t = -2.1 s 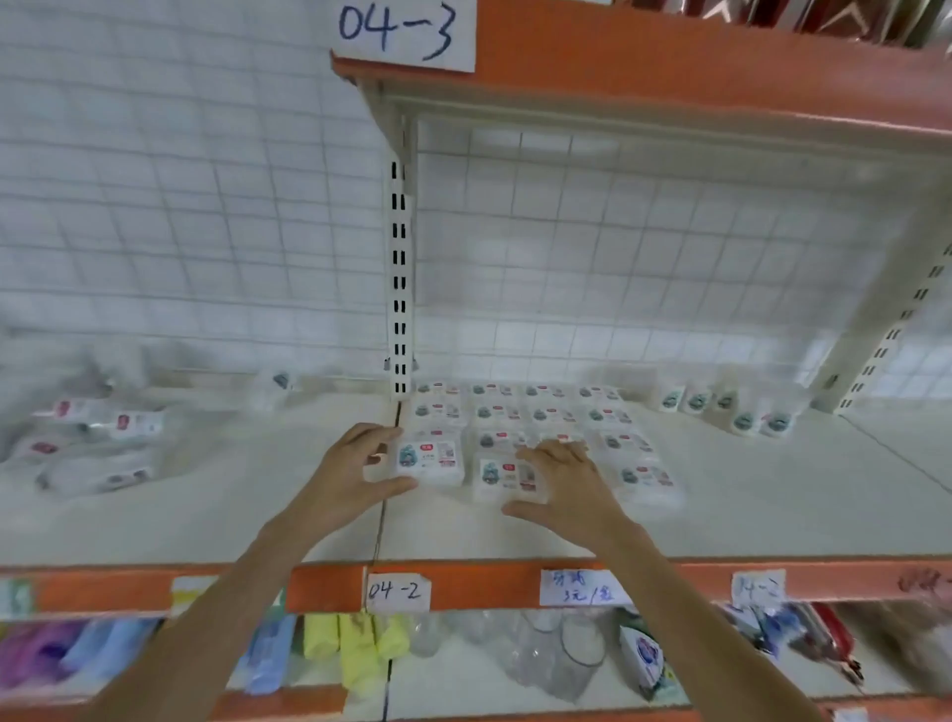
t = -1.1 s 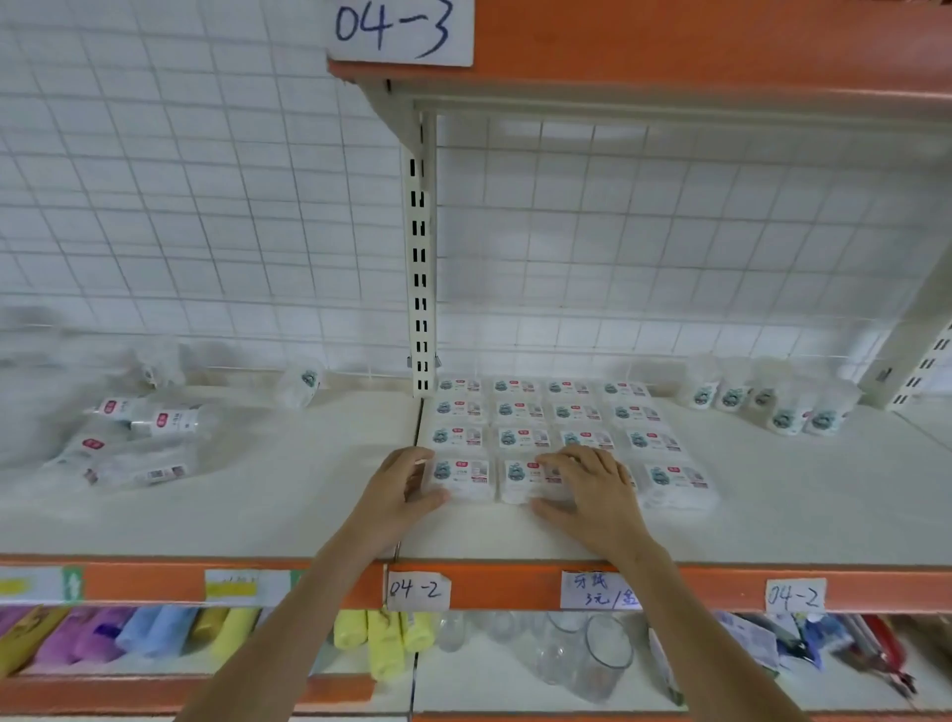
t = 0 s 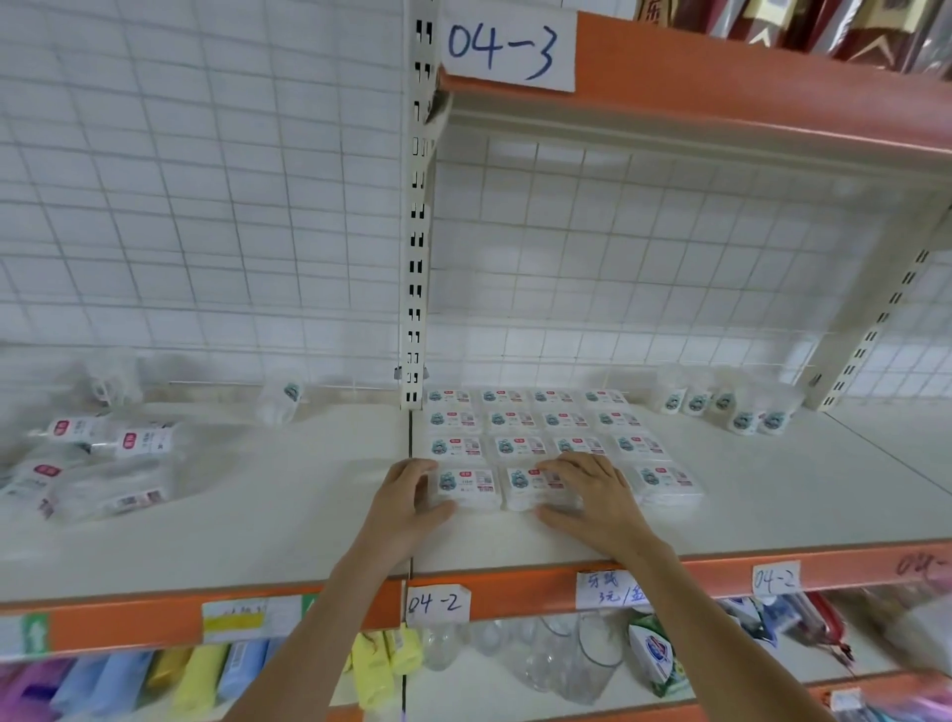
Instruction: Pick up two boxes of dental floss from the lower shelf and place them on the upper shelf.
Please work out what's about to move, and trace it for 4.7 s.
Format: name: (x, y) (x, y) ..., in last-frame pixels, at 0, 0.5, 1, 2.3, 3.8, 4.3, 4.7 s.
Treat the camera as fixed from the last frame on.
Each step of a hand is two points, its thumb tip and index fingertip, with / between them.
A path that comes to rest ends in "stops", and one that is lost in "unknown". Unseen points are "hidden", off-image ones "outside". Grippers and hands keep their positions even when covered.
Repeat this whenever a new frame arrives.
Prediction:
left hand: (451, 501)/(438, 462) (453, 498)/(438, 460) (378, 555)/(371, 529) outside outside outside outside
right hand: (540, 507)/(540, 464) (538, 503)/(539, 465) (642, 557)/(634, 532) outside outside outside outside

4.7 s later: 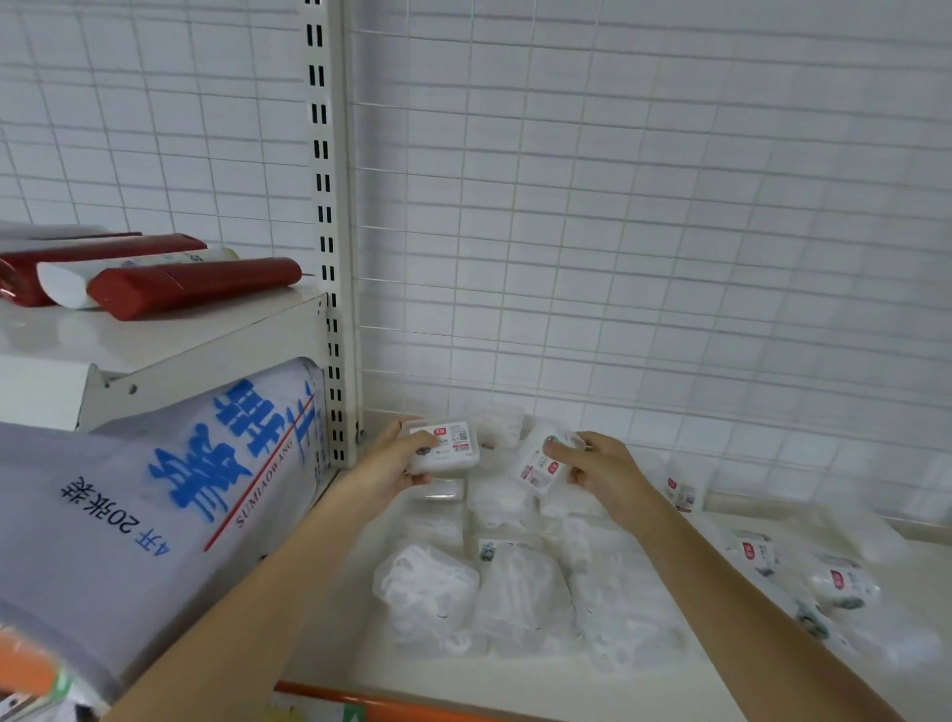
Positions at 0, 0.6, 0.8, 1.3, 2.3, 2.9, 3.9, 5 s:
clear dental floss box: (443, 447) (449, 436) (468, 444) (663, 513) outside outside outside outside
clear dental floss box: (543, 460) (559, 440) (587, 452) (875, 586) hidden outside outside outside
left hand: (436, 444)/(431, 427) (451, 474)/(427, 419) (468, 478)/(447, 423) (646, 542)/(650, 466) outside outside outside outside
right hand: (544, 447)/(550, 449) (527, 472)/(571, 425) (581, 491)/(592, 418) (889, 643)/(880, 539) unknown

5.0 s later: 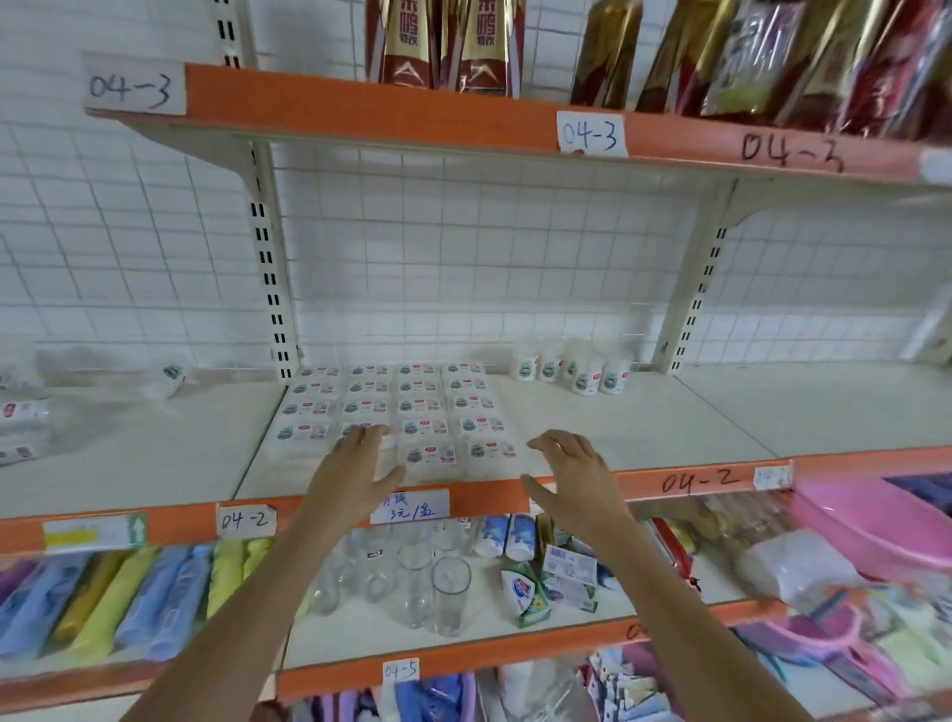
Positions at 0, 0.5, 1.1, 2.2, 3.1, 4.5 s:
left hand: (403, 462)/(387, 425) outside unknown
right hand: (524, 473)/(529, 440) (506, 701)/(505, 645) outside outside outside outside

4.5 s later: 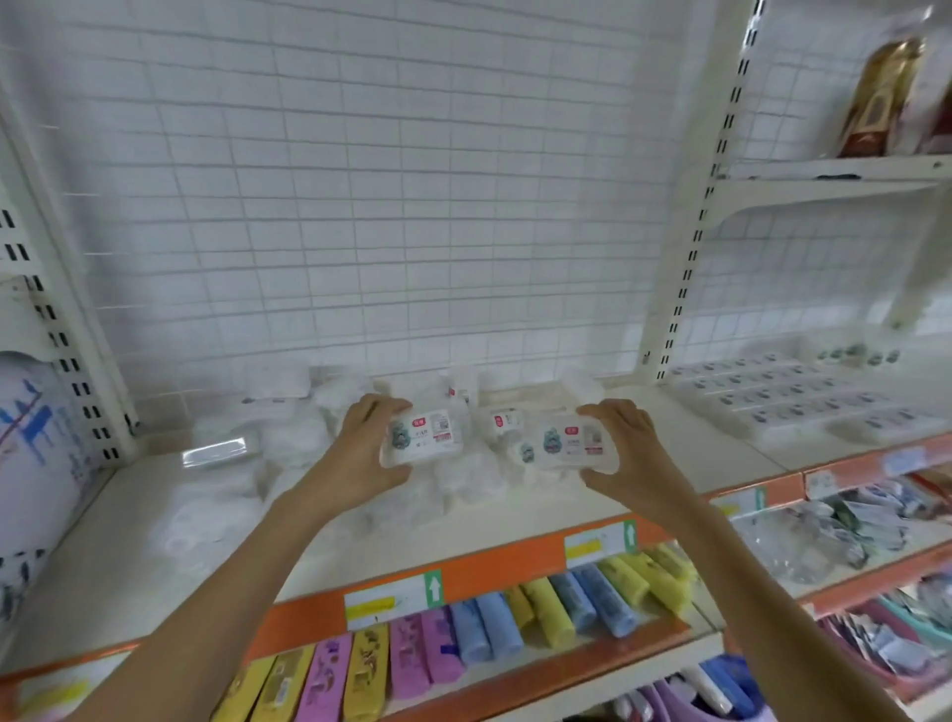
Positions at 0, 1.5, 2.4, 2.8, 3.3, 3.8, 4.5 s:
clear dental floss box: (422, 435) (843, 407) (799, 432) (802, 445) stops
clear dental floss box: (573, 442) outside (850, 422) (864, 430) (850, 432) stops
left hand: (411, 464)/(410, 400) (847, 421)/(835, 377) (822, 454)/(787, 416) (820, 462)/(784, 427) (812, 458)/(784, 427) (833, 444)/(800, 415) outside
right hand: (583, 469)/(580, 408) outside (869, 442)/(834, 404) (897, 442)/(840, 424) (868, 442)/(839, 424) (903, 434)/(875, 414) outside

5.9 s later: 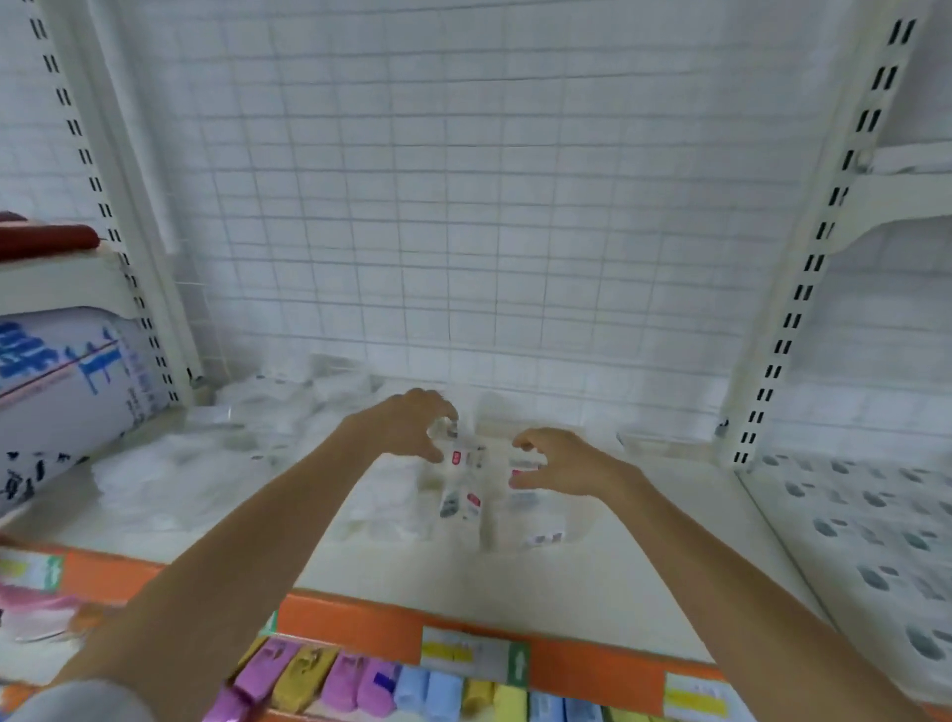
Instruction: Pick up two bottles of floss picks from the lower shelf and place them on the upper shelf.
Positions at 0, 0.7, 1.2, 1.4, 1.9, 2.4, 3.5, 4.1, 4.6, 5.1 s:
small floss pick bottle: (455, 450) (474, 414) (468, 426) (467, 428) (466, 411) (679, 552) outside outside outside outside
small floss pick bottle: (524, 463) (536, 436) (531, 446) (530, 451) (552, 444) (901, 669) hidden outside outside outside
left hand: (444, 455)/(456, 413) (472, 427)/(483, 398) (490, 434)/(498, 397) (490, 434)/(493, 404) (502, 396)/(506, 381) (729, 518)/(738, 514) outside outside outside outside
right hand: (507, 482)/(512, 443) (522, 439)/(536, 421) (514, 448)/(550, 422) (523, 449)/(547, 426) (555, 428)/(580, 420) (923, 639)/outside unknown

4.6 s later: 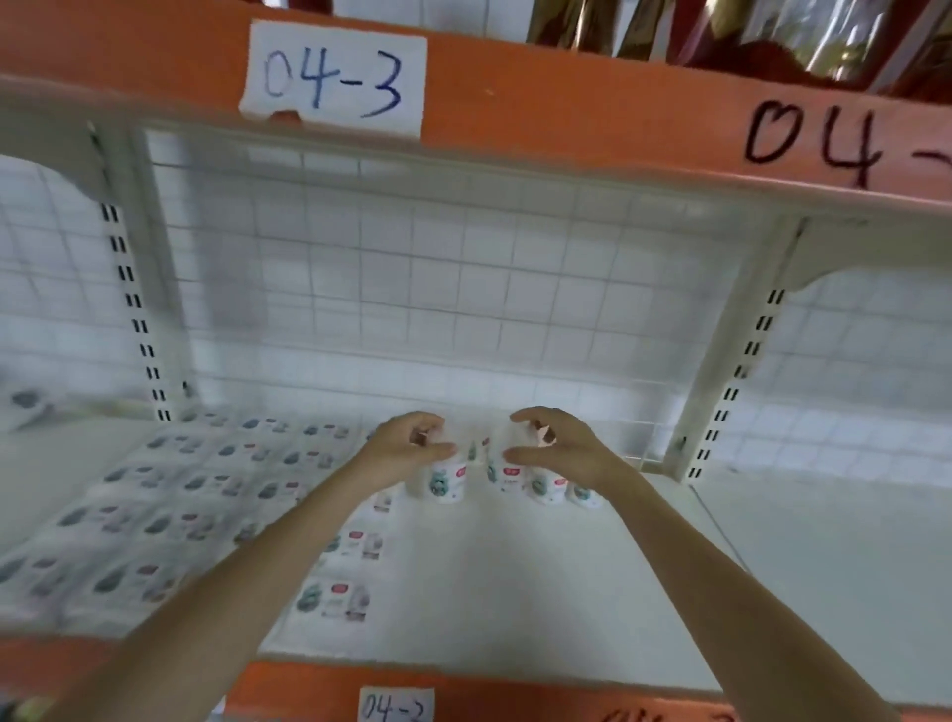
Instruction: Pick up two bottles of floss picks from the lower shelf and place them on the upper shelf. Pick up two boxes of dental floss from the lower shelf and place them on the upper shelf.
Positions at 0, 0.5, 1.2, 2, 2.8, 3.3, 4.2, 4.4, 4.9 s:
small floss pick bottle: (445, 466) (471, 468) (473, 462) (475, 470) (482, 482) (482, 482) (482, 482) (482, 482) hidden
small floss pick bottle: (507, 459) (512, 468) (513, 467) (512, 467) (516, 473) (515, 484) (534, 505) (534, 505) hidden
left hand: (456, 445)/(446, 423) (477, 458)/(467, 427) (473, 451)/(464, 422) (515, 441)/(521, 415) (535, 441)/(541, 422) (553, 456)/(560, 445) (398, 718)/(391, 668) outside unknown
right hand: (502, 453)/(507, 418) (510, 461)/(509, 420) (506, 453)/(506, 428) (564, 441)/(559, 420) (604, 431)/(590, 412) (602, 465)/(593, 451) outside/(666, 689) outside outside

